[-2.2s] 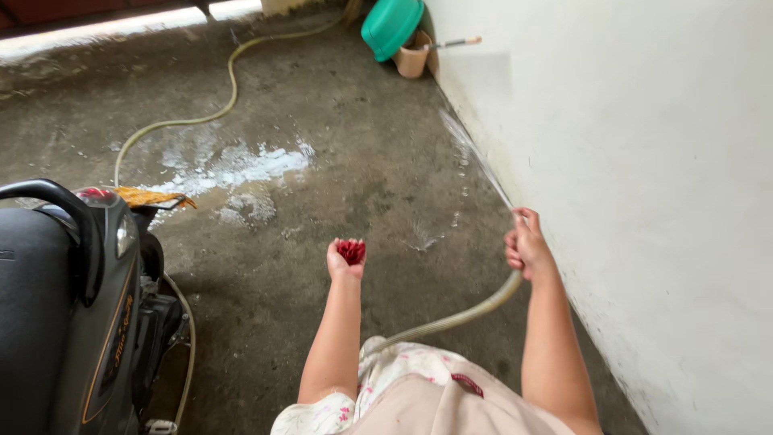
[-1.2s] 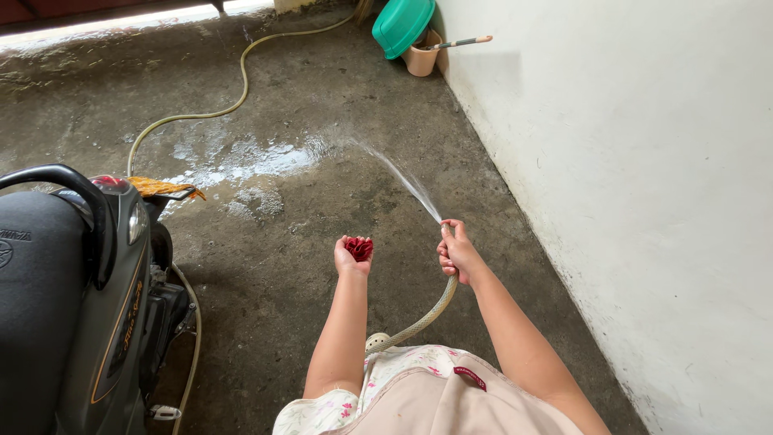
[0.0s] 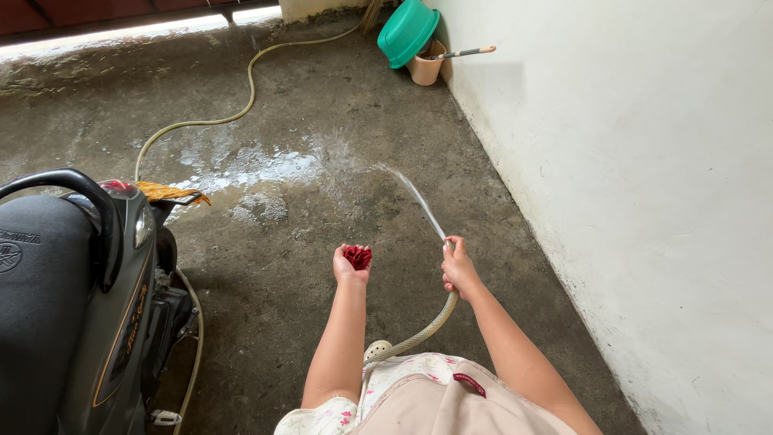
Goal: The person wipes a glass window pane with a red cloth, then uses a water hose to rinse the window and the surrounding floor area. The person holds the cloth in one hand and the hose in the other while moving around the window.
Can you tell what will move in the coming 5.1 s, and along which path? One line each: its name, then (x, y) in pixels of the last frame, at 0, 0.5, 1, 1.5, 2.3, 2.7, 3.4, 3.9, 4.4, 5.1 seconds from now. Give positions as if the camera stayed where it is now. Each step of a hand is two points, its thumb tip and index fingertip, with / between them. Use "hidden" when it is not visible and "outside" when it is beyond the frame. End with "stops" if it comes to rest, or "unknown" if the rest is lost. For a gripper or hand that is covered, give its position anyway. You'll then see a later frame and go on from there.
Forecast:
red cloth: (358, 257) (355, 255) (353, 257) (353, 256) (353, 255) (353, 256) (351, 258) (352, 257) (352, 257) (373, 226)
pale yellow water hose: (442, 317) (435, 310) (434, 310) (431, 310) (430, 307) (434, 312) (428, 309) (437, 313) (427, 309) (425, 310)
left hand: (344, 245)/(349, 247) (341, 243)/(346, 245) (339, 245)/(345, 247) (339, 243)/(344, 244) (340, 243)/(345, 244) (339, 243)/(344, 245) (337, 246)/(342, 247) (337, 246)/(343, 247) (337, 245)/(343, 247) (360, 216)/(366, 215)
right hand: (446, 247)/(445, 244) (439, 236)/(437, 231) (437, 237)/(435, 233) (433, 235)/(431, 230) (432, 233)/(429, 227) (435, 240)/(433, 235) (429, 235)/(428, 227) (439, 242)/(438, 239) (422, 235)/(422, 227) (411, 237)/(408, 231)

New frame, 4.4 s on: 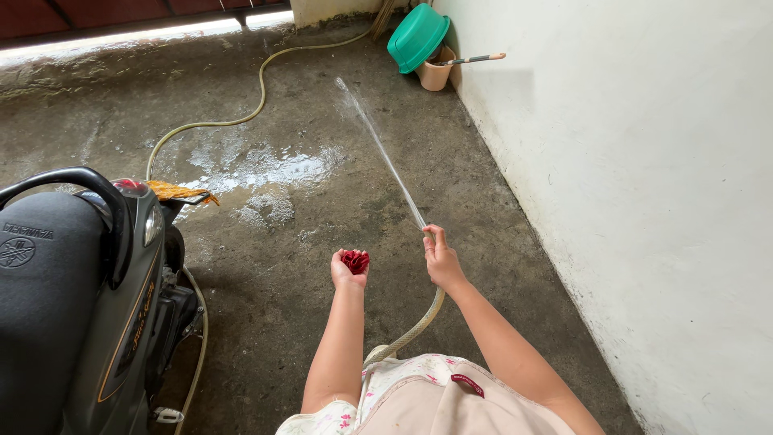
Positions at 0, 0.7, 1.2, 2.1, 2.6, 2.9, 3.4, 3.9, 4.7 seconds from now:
red cloth: (355, 261) (376, 230) (435, 219) (587, 305) (672, 375) (712, 404) outside outside outside
pale yellow water hose: (430, 314) (428, 315) (428, 322) (568, 345) (683, 353) (728, 383) (720, 371) outside outside
left hand: (341, 249)/(346, 251) (364, 220)/(369, 219) (433, 201)/(431, 203) (586, 294)/(588, 297) (694, 364)/(691, 366) (759, 396)/(737, 412) (733, 368)/(711, 364) outside outside
right hand: (425, 239)/(425, 231) (414, 242)/(411, 235) (435, 252)/(437, 238) (697, 337)/(702, 329) (749, 364)/(749, 352) (722, 398)/(695, 377) outside outside outside

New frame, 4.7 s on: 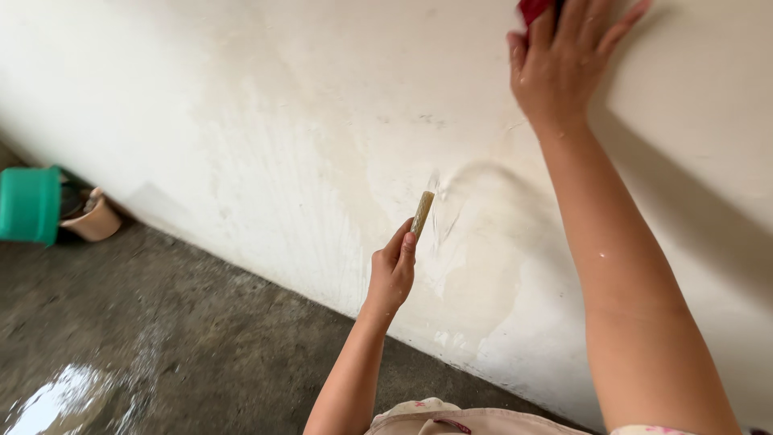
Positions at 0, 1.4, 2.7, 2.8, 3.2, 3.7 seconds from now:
red cloth: (535, 10) (466, 282) (519, 195) (549, 144) outside (498, 198)
pale yellow water hose: (418, 222) (425, 238) (473, 142) (470, 144) (441, 167) (435, 220)
left hand: (414, 233)/(413, 222) (428, 237)/(425, 213) (480, 139)/(496, 130) (472, 141)/(485, 130) (445, 164)/(451, 151) (437, 218)/(444, 205)
right hand: (521, 39)/(547, 12) (481, 273)/(477, 268) (522, 192)/(533, 186) (552, 151)/(572, 141) outside (470, 212)/(463, 191)

